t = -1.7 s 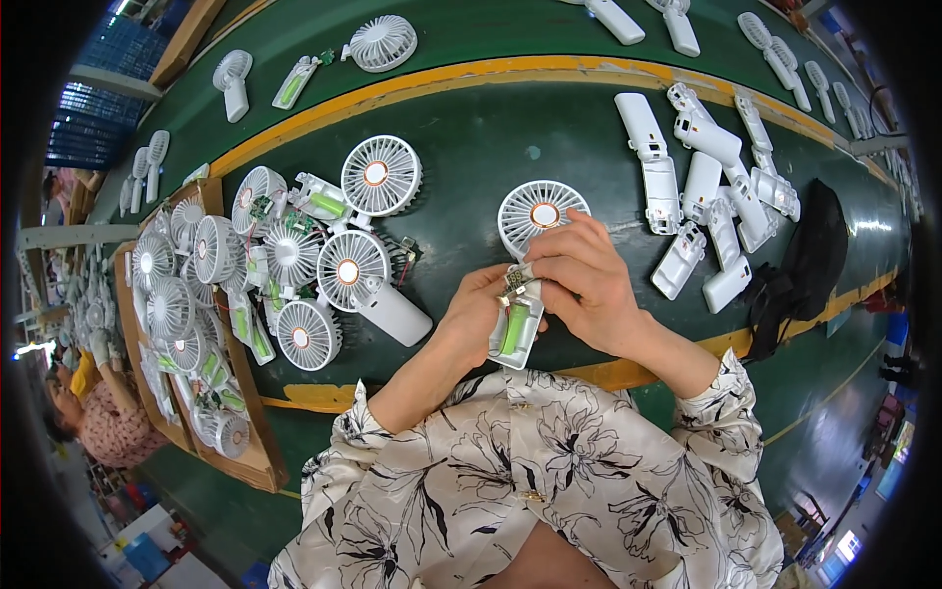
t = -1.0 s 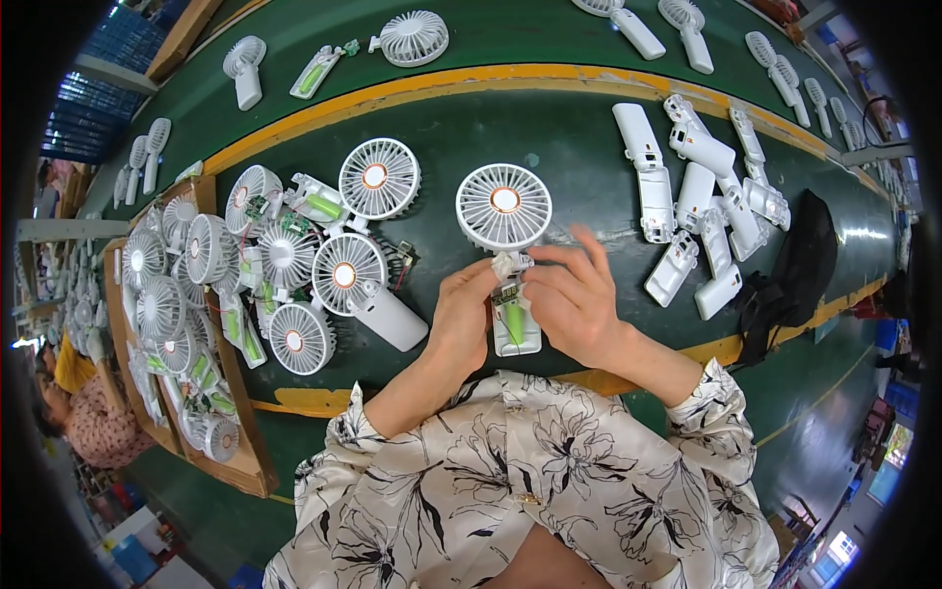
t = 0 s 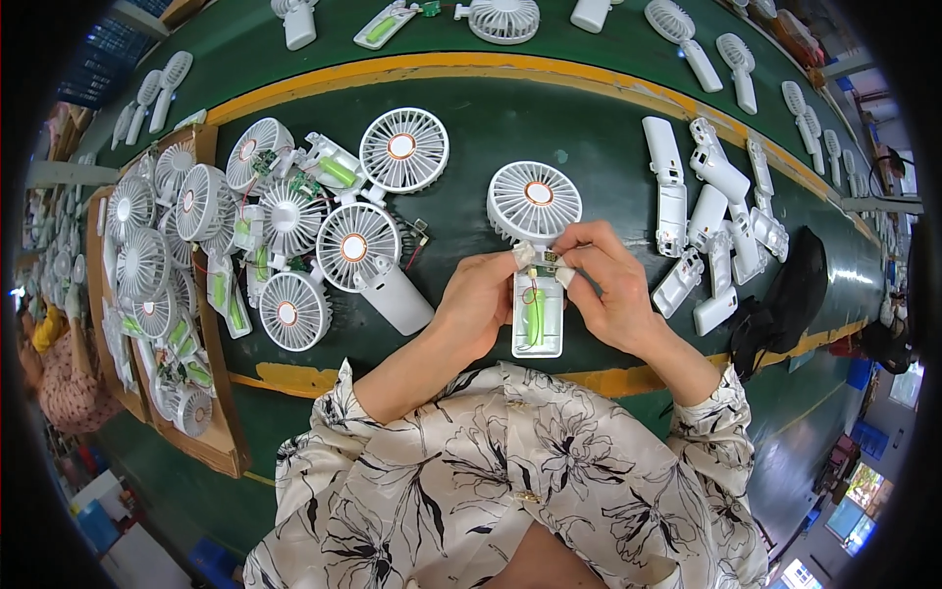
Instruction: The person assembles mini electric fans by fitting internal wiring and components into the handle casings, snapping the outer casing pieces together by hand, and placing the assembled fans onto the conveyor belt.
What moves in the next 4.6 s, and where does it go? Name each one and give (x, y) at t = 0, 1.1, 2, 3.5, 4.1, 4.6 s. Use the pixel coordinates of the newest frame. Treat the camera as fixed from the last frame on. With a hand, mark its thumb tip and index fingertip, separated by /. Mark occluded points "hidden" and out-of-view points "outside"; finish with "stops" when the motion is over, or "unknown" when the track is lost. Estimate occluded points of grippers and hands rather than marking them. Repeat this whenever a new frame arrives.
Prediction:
white mini fan with green battery: (536, 250) (536, 256) (510, 230) (513, 243) (520, 239) (518, 237)
white plastic handle cover: (662, 149) (662, 149) (662, 149) (662, 142) (561, 313) (538, 284)
left hand: (523, 249)/(545, 259) (533, 280)/(544, 276) (523, 248)/(532, 239) (511, 262)/(527, 255) (516, 250)/(534, 253) (507, 239)/(533, 249)
right hand: (579, 275)/(569, 264) (564, 296)/(559, 281) (549, 305)/(578, 240) (683, 151)/(667, 121) (566, 350)/(589, 283) (540, 310)/(567, 263)

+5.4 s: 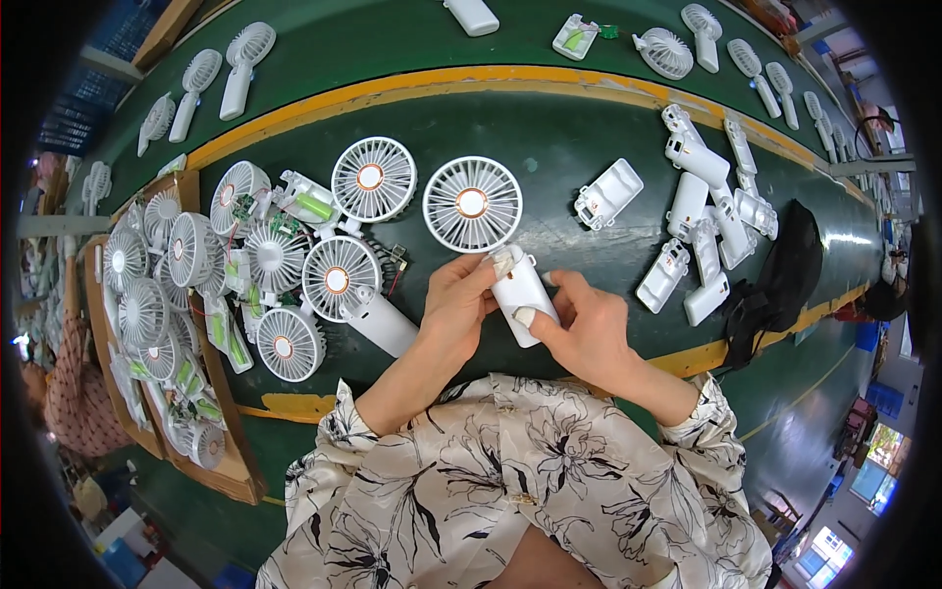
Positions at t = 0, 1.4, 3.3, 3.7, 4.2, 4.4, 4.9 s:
white mini fan with green battery: (492, 246) (508, 247) (556, 3) stops
white mini fan with green battery: (637, 46) (637, 46) (674, 63) (532, 198) (525, 209) (526, 218) (532, 225)
white plastic handle cover: (523, 297) (534, 300) (588, 32) stops
left hand: (503, 259)/(513, 251) (515, 284)/(525, 258) (490, 259)/(491, 230) (424, 246)/(513, 248) (476, 310)/(492, 290) (509, 342)/(510, 313) (502, 292)/(492, 262)
right hand: (530, 317)/(553, 283) (518, 306)/(522, 290) (704, 55)/(747, 37) (564, 155)/(553, 114) (576, 159)/(539, 146) (579, 158)/(540, 155) (603, 183)/(568, 170)

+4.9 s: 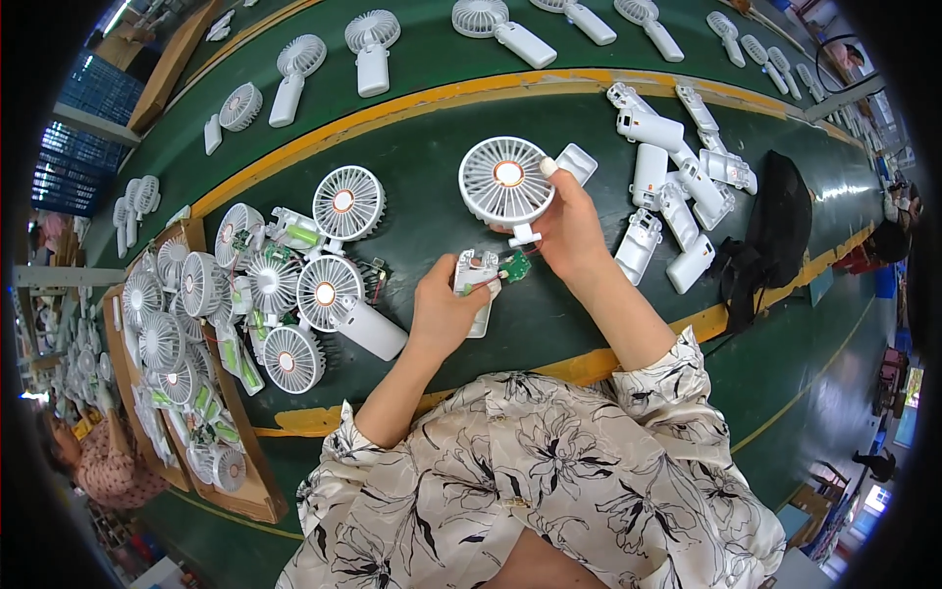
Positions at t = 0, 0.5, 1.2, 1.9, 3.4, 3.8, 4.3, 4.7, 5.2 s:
white mini fan with green battery: (500, 224) (496, 242) (472, 254) (481, 268) (474, 256) (473, 256) (478, 261) stops
left hand: (479, 289)/(467, 263) (485, 296)/(484, 275) (475, 274)/(481, 259) (465, 266)/(487, 278) (460, 261)/(479, 258) (464, 262)/(482, 260) (456, 264)/(477, 261) (460, 258)/(483, 265) (462, 265)/(482, 271)
right hand: (546, 166)/(516, 164) (524, 205)/(511, 182) (493, 228)/(485, 198) (495, 297)/(498, 275) (507, 303)/(503, 296) (506, 292)/(501, 283) (519, 271)/(501, 264) (517, 273)/(503, 262) (514, 284)/(502, 270)

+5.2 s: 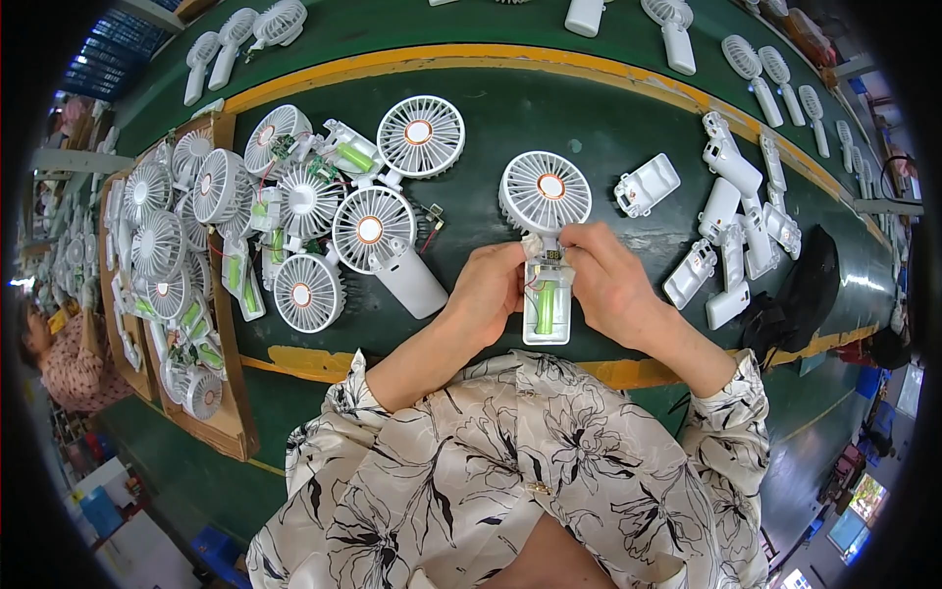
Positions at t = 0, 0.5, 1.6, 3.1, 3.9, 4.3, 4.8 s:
white mini fan with green battery: (546, 240) (547, 241) (535, 230) (522, 219) (528, 238) stops
white plastic handle cover: (646, 184) (646, 184) (646, 184) (646, 184) (640, 190) (602, 232) (579, 284)
left hand: (528, 239)/(545, 251) (545, 261)/(552, 258) (536, 254)/(546, 241) (525, 247)/(537, 232) (528, 257)/(541, 255) (526, 263)/(544, 253) (515, 225)/(545, 238)
right hand: (578, 276)/(573, 258) (574, 290)/(571, 267) (571, 277)/(578, 251) (559, 287)/(584, 237) (657, 213)/(638, 171) (607, 266)/(623, 210) (584, 320)/(606, 263)

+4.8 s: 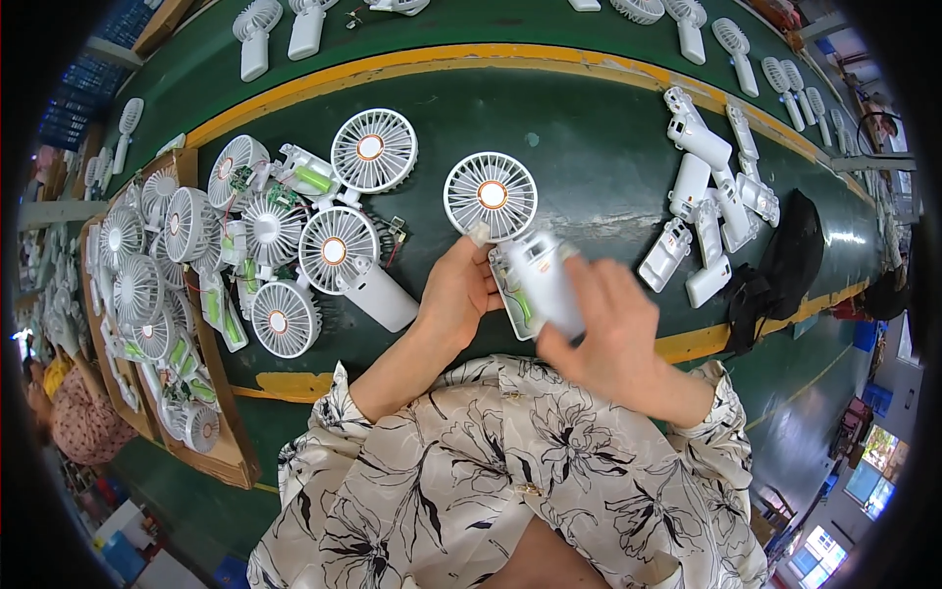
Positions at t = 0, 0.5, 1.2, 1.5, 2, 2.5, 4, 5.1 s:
white mini fan with green battery: (499, 240) (500, 238) (500, 234) (492, 221) (511, 227) (513, 229) (381, 6) (381, 6)
white mini fan with green battery: (395, 6) (395, 6) (395, 6) (395, 6) (395, 6) (395, 6) (395, 6) (570, 216)
white plastic handle cover: (548, 283) (519, 285) (518, 284) (526, 273) (532, 284) (535, 282) (414, 17) (414, 17)
left hand: (480, 227)/(513, 237) (471, 222)/(513, 232) (509, 243)/(521, 245) (504, 239)/(515, 231) (513, 255)/(523, 229) (527, 271)/(532, 235) (528, 250)/(539, 237) (539, 269)/(558, 232)
right hand: (558, 317)/(574, 258) (531, 319)/(545, 270) (526, 312)/(540, 264) (526, 303)/(550, 262) (514, 303)/(524, 285) (516, 290)/(518, 275) outside (607, 145)/(573, 85)

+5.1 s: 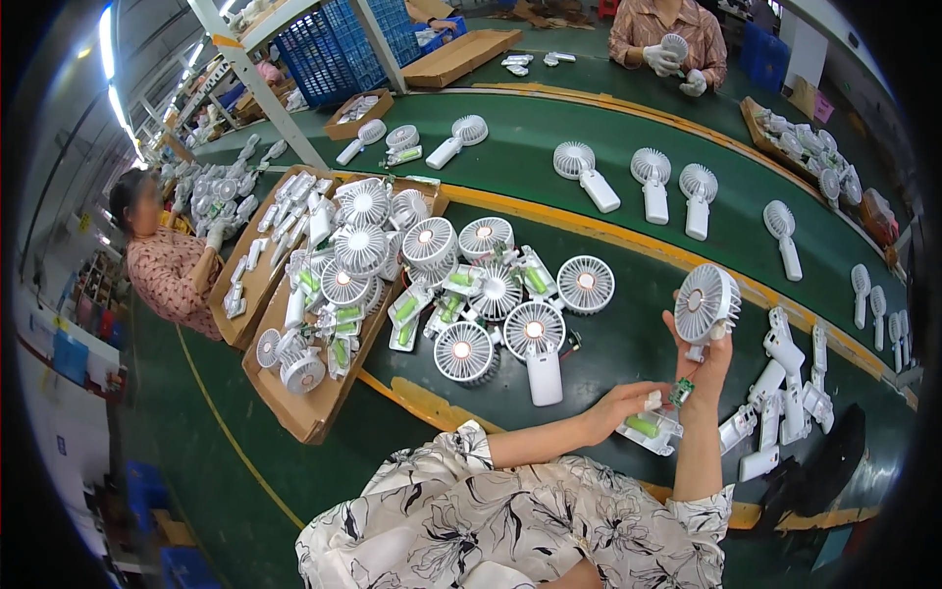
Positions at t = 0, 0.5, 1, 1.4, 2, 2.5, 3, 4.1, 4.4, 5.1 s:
white mini fan with green battery: (692, 350) (651, 394) (667, 389) (673, 363) (664, 368) (657, 353) (672, 379) (668, 371) stops
left hand: (653, 401)/(670, 388) (621, 481)/(642, 470) (620, 417)/(641, 425) (630, 394)/(638, 390) (631, 402)/(645, 389) (635, 363)/(643, 373) (641, 398)/(648, 404) (640, 379)/(649, 386) stops
right hand: (719, 326)/(712, 289) (689, 336)/(662, 313) (705, 347)/(685, 336) (693, 353)/(688, 338) (674, 366)/(672, 350) (672, 384)/(687, 358) (649, 400)/(658, 389) (650, 419)/(655, 406) (671, 404)/(670, 392) (670, 404)/(667, 392)

